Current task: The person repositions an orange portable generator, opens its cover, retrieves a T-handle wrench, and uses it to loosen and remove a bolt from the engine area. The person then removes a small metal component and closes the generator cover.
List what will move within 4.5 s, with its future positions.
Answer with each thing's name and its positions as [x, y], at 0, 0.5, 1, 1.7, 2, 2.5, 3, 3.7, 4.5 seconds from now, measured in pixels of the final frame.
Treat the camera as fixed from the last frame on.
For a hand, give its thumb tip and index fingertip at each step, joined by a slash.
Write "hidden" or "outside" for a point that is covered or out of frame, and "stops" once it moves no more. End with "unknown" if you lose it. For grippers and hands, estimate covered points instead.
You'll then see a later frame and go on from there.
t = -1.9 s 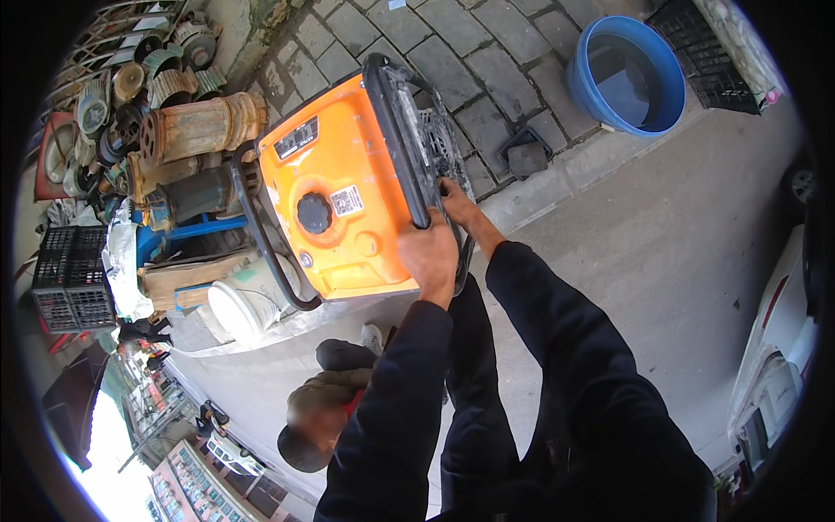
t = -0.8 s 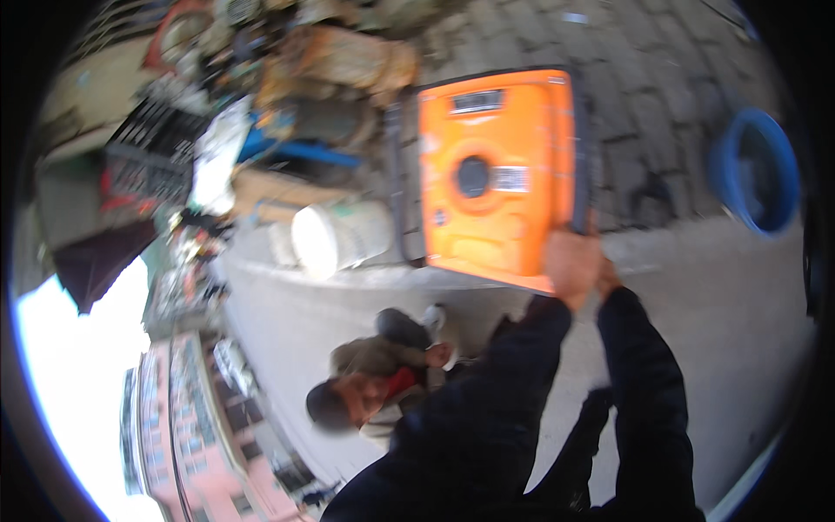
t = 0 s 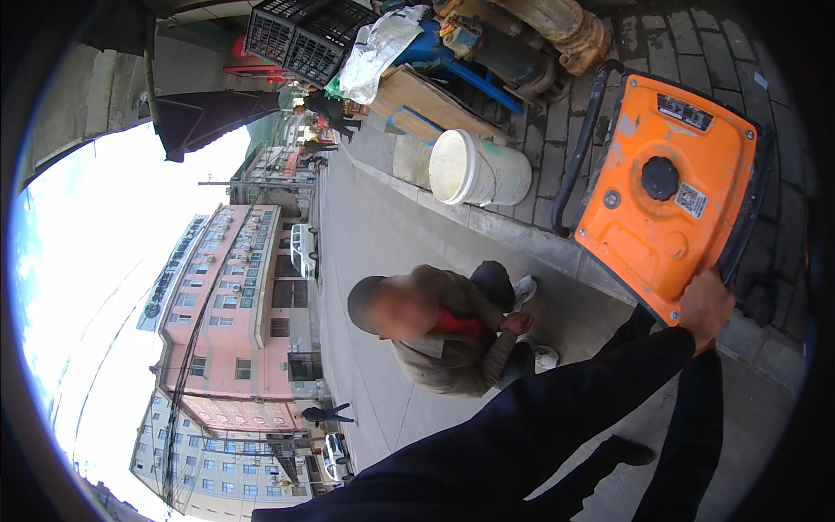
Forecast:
orange portable generator: [668, 196] [666, 193] [664, 193] [717, 233] [732, 254] [720, 253] [721, 250] [732, 253] [690, 198]
left hand: [723, 284]/[714, 282] [721, 281]/[712, 276] [730, 272]/[710, 286] [711, 254]/[703, 272] [715, 251]/[705, 267] [713, 240]/[704, 259] [712, 240]/[704, 260] [715, 250]/[703, 268] [708, 246]/[689, 255]
right hand: [707, 280]/[723, 267] [706, 281]/[722, 268] [705, 280]/[725, 267] [712, 290]/[716, 279] [689, 287]/[691, 273] [683, 275]/[685, 254] [679, 275]/[681, 253] [699, 286]/[702, 275] [722, 329]/[707, 341]

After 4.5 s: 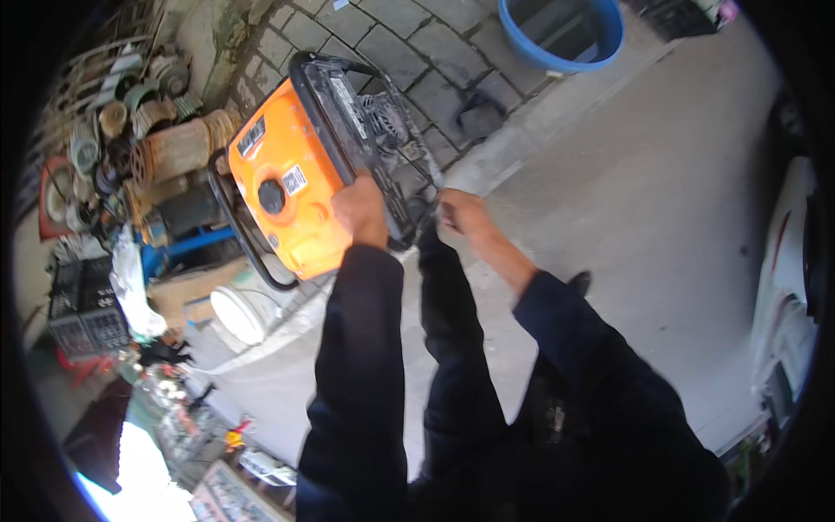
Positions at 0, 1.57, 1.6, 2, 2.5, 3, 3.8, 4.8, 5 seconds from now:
orange portable generator: [316, 170] [300, 183] [299, 184] [299, 182] [300, 184] [299, 181] [304, 181] [359, 195] [364, 202]
left hand: [362, 172]/[365, 192] [382, 170]/[390, 187] [383, 170]/[390, 188] [381, 163]/[392, 185] [383, 171]/[392, 187] [382, 169]/[389, 188] [390, 176]/[396, 192] [436, 228]/[436, 236] [440, 240]/[441, 240]
right hand: [445, 186]/[444, 209] [397, 193]/[394, 181] [396, 194]/[393, 183] [401, 185]/[403, 181] [405, 189]/[406, 183] [404, 191]/[405, 180] [455, 135]/[472, 152] [307, 26]/[321, 37] [302, 21]/[314, 31]

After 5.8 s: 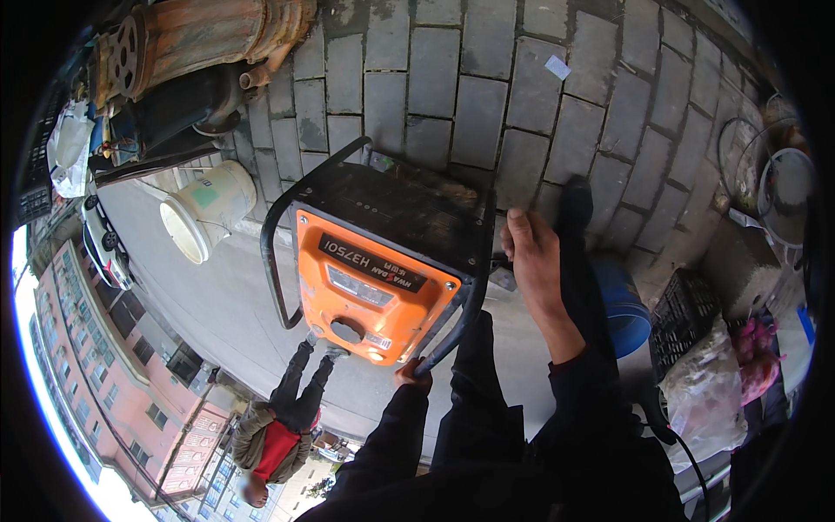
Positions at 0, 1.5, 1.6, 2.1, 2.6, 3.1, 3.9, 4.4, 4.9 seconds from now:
orange portable generator: [381, 261] [375, 280] [376, 280] [384, 276] [447, 228] [465, 204] [478, 207] [445, 246] [443, 245]
left hand: [424, 361]/[423, 366] [446, 348]/[444, 341] [447, 348]/[445, 342] [434, 379]/[422, 372] [416, 360]/[418, 362] [407, 324]/[408, 320] [398, 298]/[398, 294] stops
right hand: [513, 208]/[507, 237] [469, 278]/[517, 264] [463, 298]/[508, 284] [477, 303]/[521, 299] [511, 305]/[521, 304] [530, 307]/[531, 318] [524, 325]/[530, 321] [451, 350]/[454, 328] [453, 352]/[458, 332]

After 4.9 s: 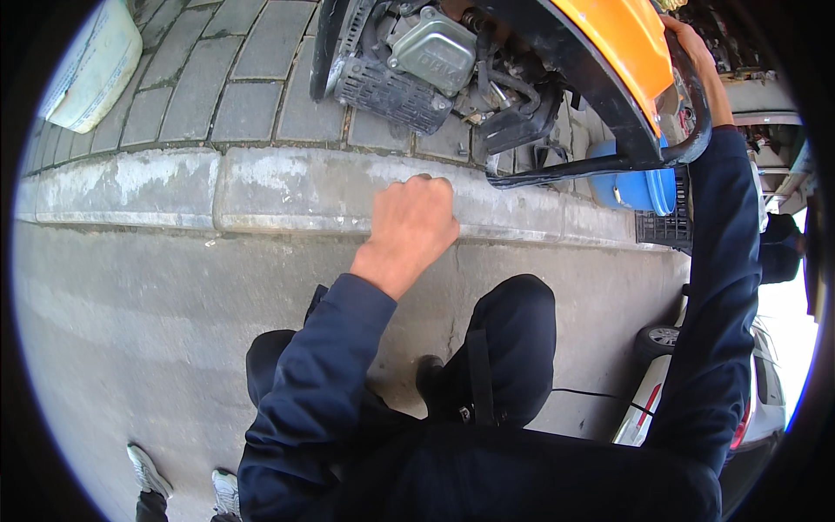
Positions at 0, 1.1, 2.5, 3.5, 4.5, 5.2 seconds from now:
orange portable generator: [515, 72] [512, 65] [480, 45] [524, 34] [524, 14] [524, 14]
left hand: [433, 212]/[429, 210] [420, 159]/[413, 138] outside/[340, 3] [430, 41]/[406, 42] [466, 120]/[457, 103] [568, 347]/[548, 312]
right hand: [665, 24]/[649, 21] [658, 22]/[655, 31] [691, 88]/[672, 88] [710, 120]/[704, 119] [559, 106]/[560, 96] [558, 304]/[534, 322]

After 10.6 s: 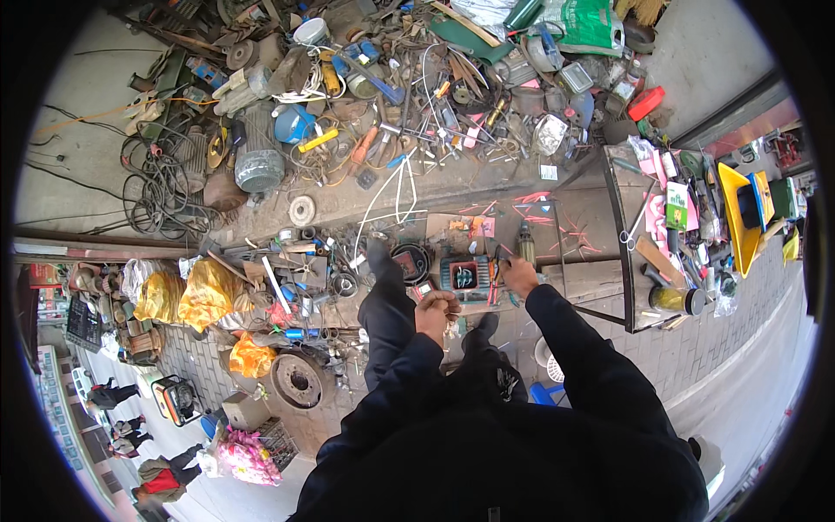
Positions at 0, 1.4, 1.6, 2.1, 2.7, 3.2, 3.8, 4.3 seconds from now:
metal T-handle wrench: hidden [434, 144] [431, 133] [415, 161] [397, 156] [403, 162] stops
left hand: [442, 304]/[448, 298] [396, 115]/[400, 111] [396, 117]/[402, 114] [396, 140]/[408, 142] [397, 151]/[408, 154] [401, 154]/[410, 155] stops
right hand: [501, 261]/[508, 265] [423, 133]/[433, 139] [422, 123]/[431, 129] [422, 167]/[424, 179] [494, 174]/[496, 178] [471, 190]/[474, 195] [474, 212]/[473, 216] [473, 208]/[474, 214]

